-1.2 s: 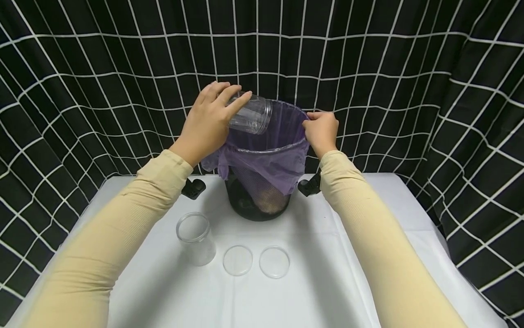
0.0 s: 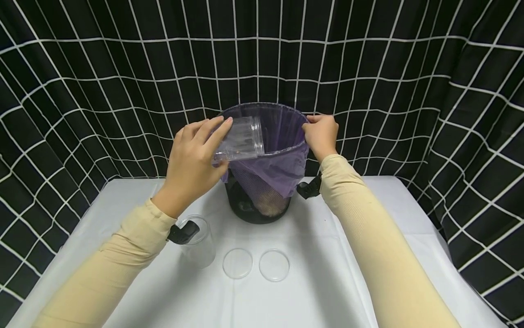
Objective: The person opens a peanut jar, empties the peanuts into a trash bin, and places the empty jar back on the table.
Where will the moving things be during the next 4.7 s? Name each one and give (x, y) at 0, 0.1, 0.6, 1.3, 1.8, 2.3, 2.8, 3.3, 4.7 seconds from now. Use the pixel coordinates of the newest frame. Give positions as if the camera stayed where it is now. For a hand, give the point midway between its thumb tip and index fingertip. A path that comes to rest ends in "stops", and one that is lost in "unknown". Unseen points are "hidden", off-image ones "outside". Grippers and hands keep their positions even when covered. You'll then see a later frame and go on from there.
clear plastic jar: (237, 138) (238, 142) (240, 161) (245, 188) (249, 205) (252, 218) (255, 244) (262, 265) (267, 276)
left hand: (242, 142) (241, 145) (243, 163) (248, 187) (252, 202) (256, 216) (259, 239) (268, 259) (273, 266)

